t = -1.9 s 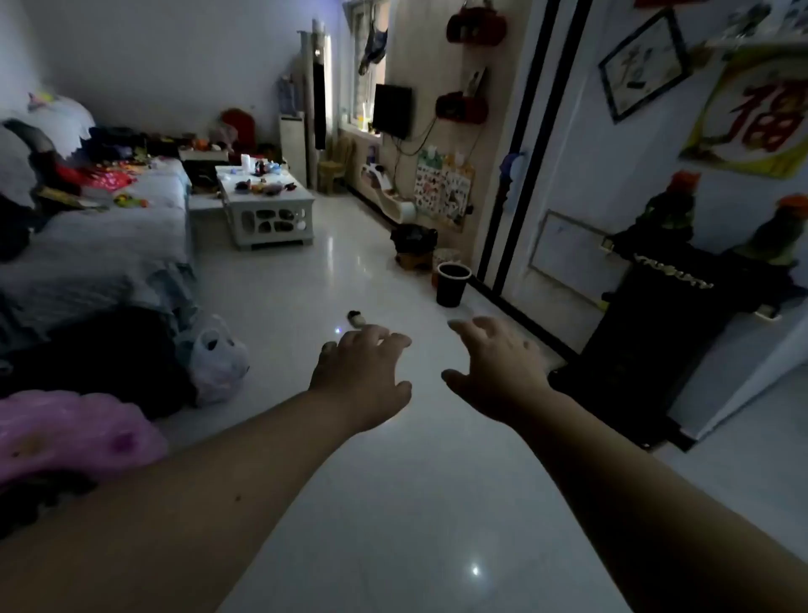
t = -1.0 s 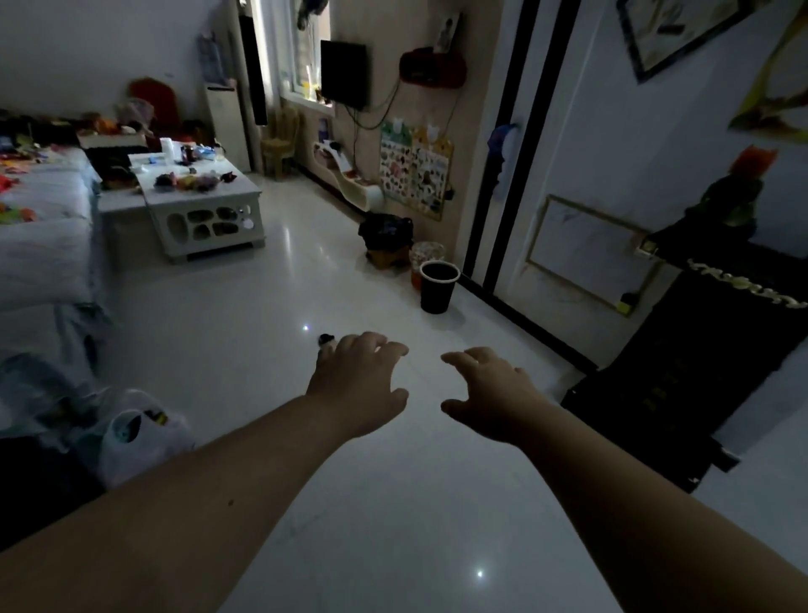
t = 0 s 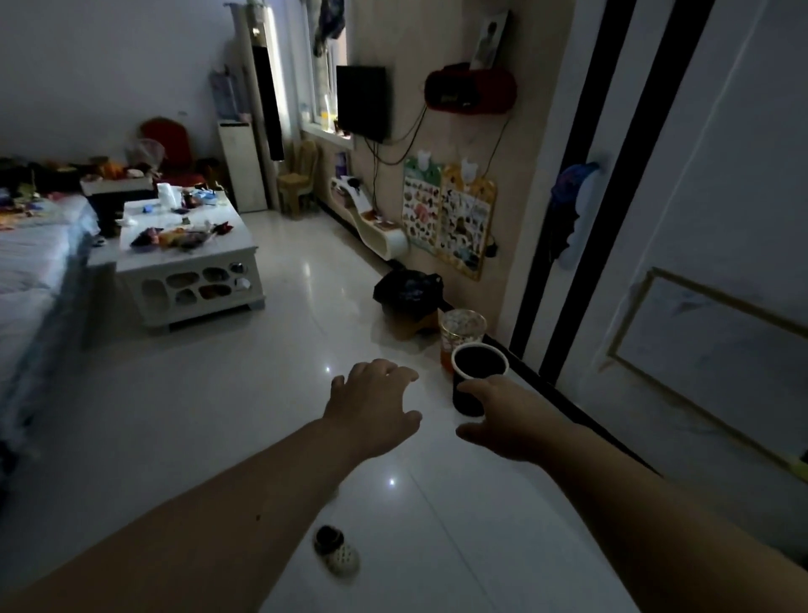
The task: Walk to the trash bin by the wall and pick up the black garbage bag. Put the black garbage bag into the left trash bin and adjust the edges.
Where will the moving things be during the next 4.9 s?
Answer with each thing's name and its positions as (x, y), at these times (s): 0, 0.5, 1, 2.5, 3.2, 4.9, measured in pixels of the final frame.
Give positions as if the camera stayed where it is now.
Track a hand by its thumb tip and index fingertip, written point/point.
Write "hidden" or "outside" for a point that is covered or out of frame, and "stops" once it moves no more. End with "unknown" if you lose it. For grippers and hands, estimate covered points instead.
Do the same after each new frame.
black garbage bag: (408, 289) (408, 289) (408, 289) (408, 289) (405, 291) (438, 290)
left hand: (419, 408)/(414, 365) (414, 275)/(411, 254) (411, 226)/(405, 214) (405, 218)/(408, 221) (403, 265)/(410, 263) (433, 263)/(435, 268)
right hand: (452, 426)/(456, 378) (436, 287)/(436, 270) (424, 235)/(422, 227) (415, 221)/(421, 224) (421, 270)/(428, 270) (424, 265)/(431, 264)

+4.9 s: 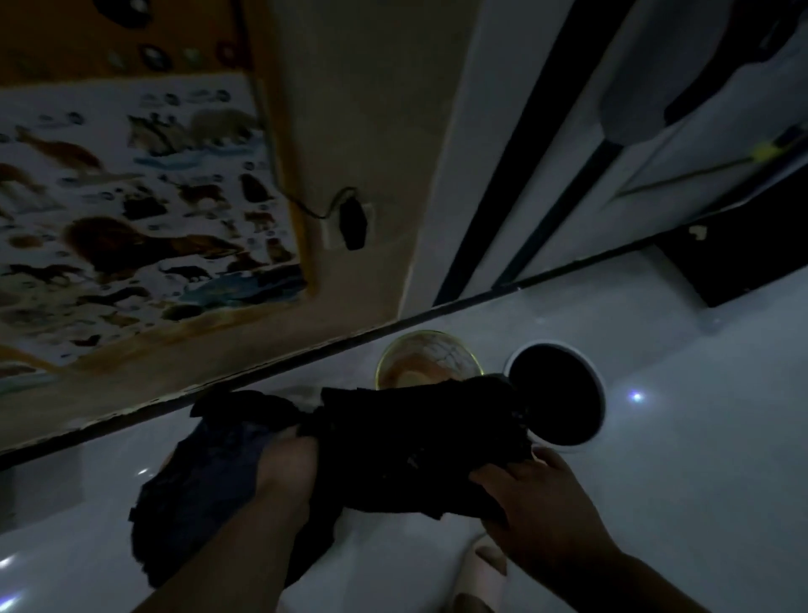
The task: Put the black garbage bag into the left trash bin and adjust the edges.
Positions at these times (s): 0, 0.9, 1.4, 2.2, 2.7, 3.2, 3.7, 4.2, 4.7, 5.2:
black garbage bag: (417, 445) (547, 448) (510, 405) (440, 399) (449, 395) (422, 402) (440, 383) (459, 390) (427, 388) (427, 388)
left hand: (323, 443)/(325, 432) (537, 387)/(561, 371) (458, 372)/(471, 356) (404, 402)/(420, 389) (427, 366)/(428, 356) (394, 381)/(388, 388) (456, 389)/(444, 391) (456, 385)/(454, 380) (410, 389)/(404, 388) (403, 378)/(383, 350)
right hand: (486, 536)/(472, 495) (628, 448)/(624, 454) (608, 358)/(589, 352) (503, 347)/(483, 341) (514, 342)/(508, 339) (488, 382)/(487, 384) (495, 367)/(492, 371) (501, 354)/(495, 353) (456, 377)/(458, 379) (453, 366)/(483, 337)

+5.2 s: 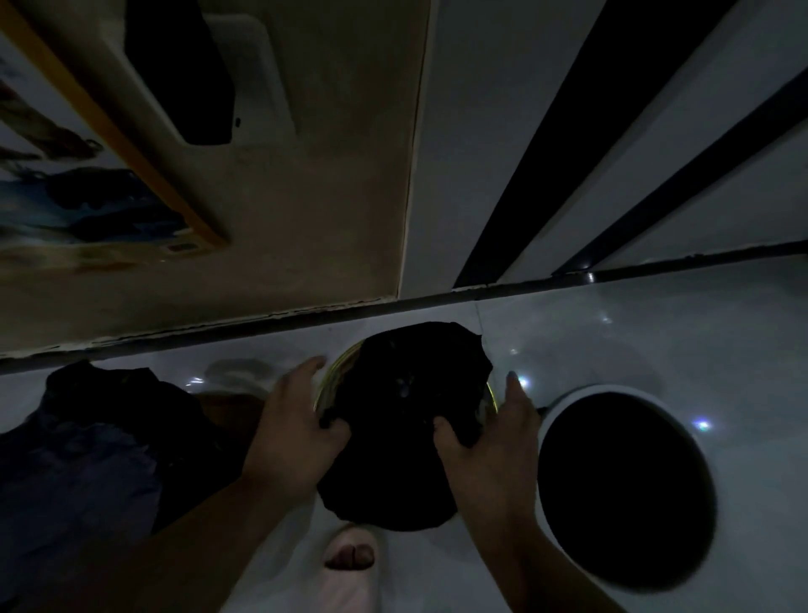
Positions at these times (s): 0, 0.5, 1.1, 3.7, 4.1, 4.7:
black garbage bag: (401, 423) (429, 429) (398, 429) (399, 417) (396, 430) (406, 427)
left hand: (345, 417)/(325, 358) (387, 421)/(408, 413) (321, 353)/(316, 335) (297, 523)/(310, 503) (310, 563)/(322, 524) (321, 456)/(306, 432)
right hand: (438, 418)/(510, 373) (505, 376)/(512, 349) (464, 391)/(510, 341) (492, 524)/(497, 505) (456, 543)/(466, 510) (481, 485)/(483, 462)

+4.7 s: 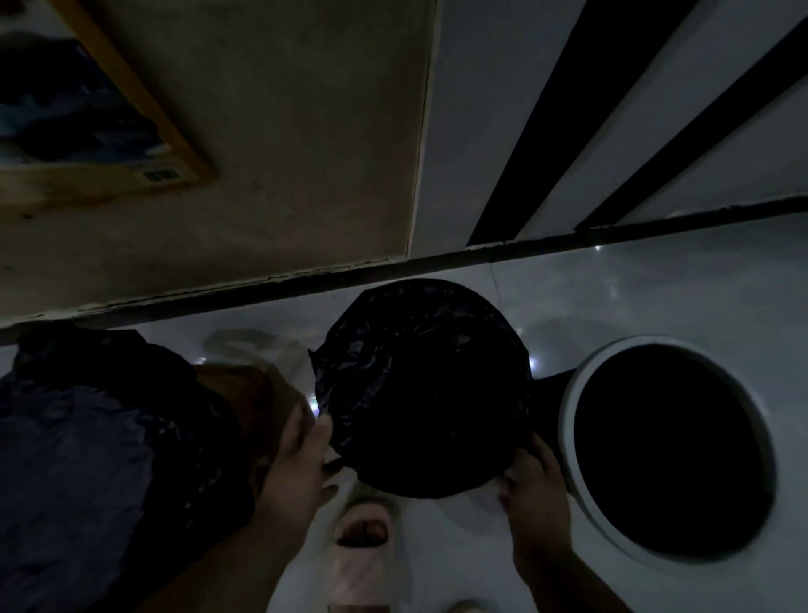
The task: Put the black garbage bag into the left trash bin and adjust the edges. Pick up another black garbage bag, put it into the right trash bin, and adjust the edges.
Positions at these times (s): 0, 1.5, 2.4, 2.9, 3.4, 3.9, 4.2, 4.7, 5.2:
black garbage bag: (423, 388) (397, 301) stops
black garbage bag: (107, 461) (87, 507) (53, 518) outside outside outside outside (704, 521) (769, 515)
left hand: (330, 418)/(313, 395) outside outside outside (665, 496)/(654, 460) outside outside (681, 435)/(697, 320) (732, 456)/(740, 389)
right hand: (510, 448)/(510, 424) (79, 510)/(171, 416) outside outside outside outside outside outside outside

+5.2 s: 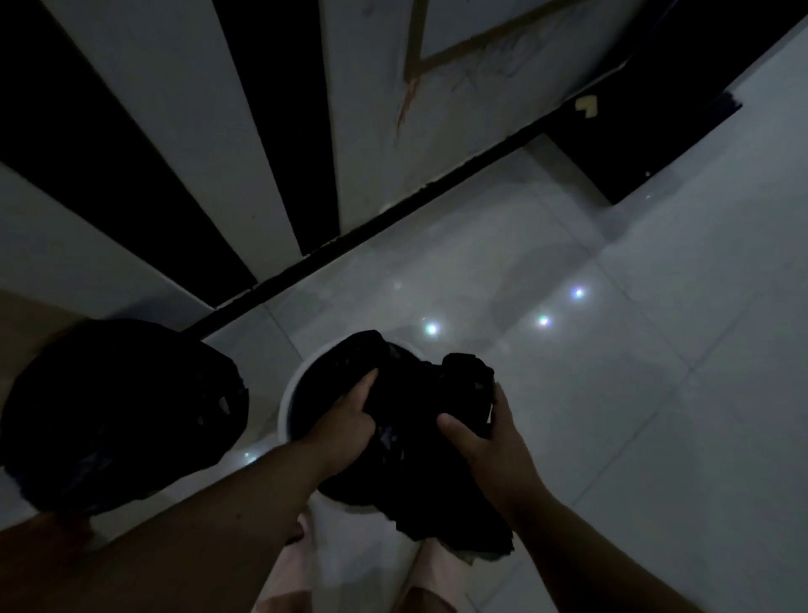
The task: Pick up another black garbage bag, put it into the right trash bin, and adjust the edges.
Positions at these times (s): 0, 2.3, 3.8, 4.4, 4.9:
black garbage bag: (417, 442) (372, 409) (367, 390) (361, 424) (369, 419)
left hand: (367, 422)/(377, 365) (274, 404)/(260, 413) (339, 402)/(321, 328) (277, 547)/(281, 533) (320, 483)/(309, 478)
right hand: (439, 417)/(466, 373) (469, 356)/(469, 362) (418, 387)/(426, 359) (444, 539)/(441, 509) (439, 478)/(430, 465)

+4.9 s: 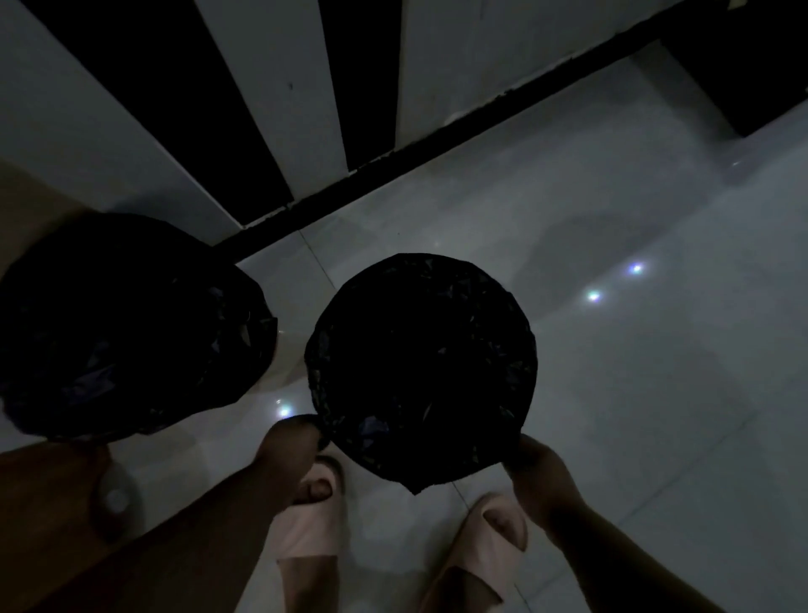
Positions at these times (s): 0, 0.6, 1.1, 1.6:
black garbage bag: (422, 369) (421, 370) (420, 358) (359, 248)
black trash bin with white rim: (422, 377) (416, 364) (412, 352) (342, 237)
left hand: (358, 439)/(346, 432) (353, 396)/(355, 378) (355, 396)/(355, 374) (317, 304)/(314, 295)
right hand: (506, 450)/(493, 433) (510, 298)/(494, 304) (505, 391)/(508, 387) (435, 289)/(444, 265)

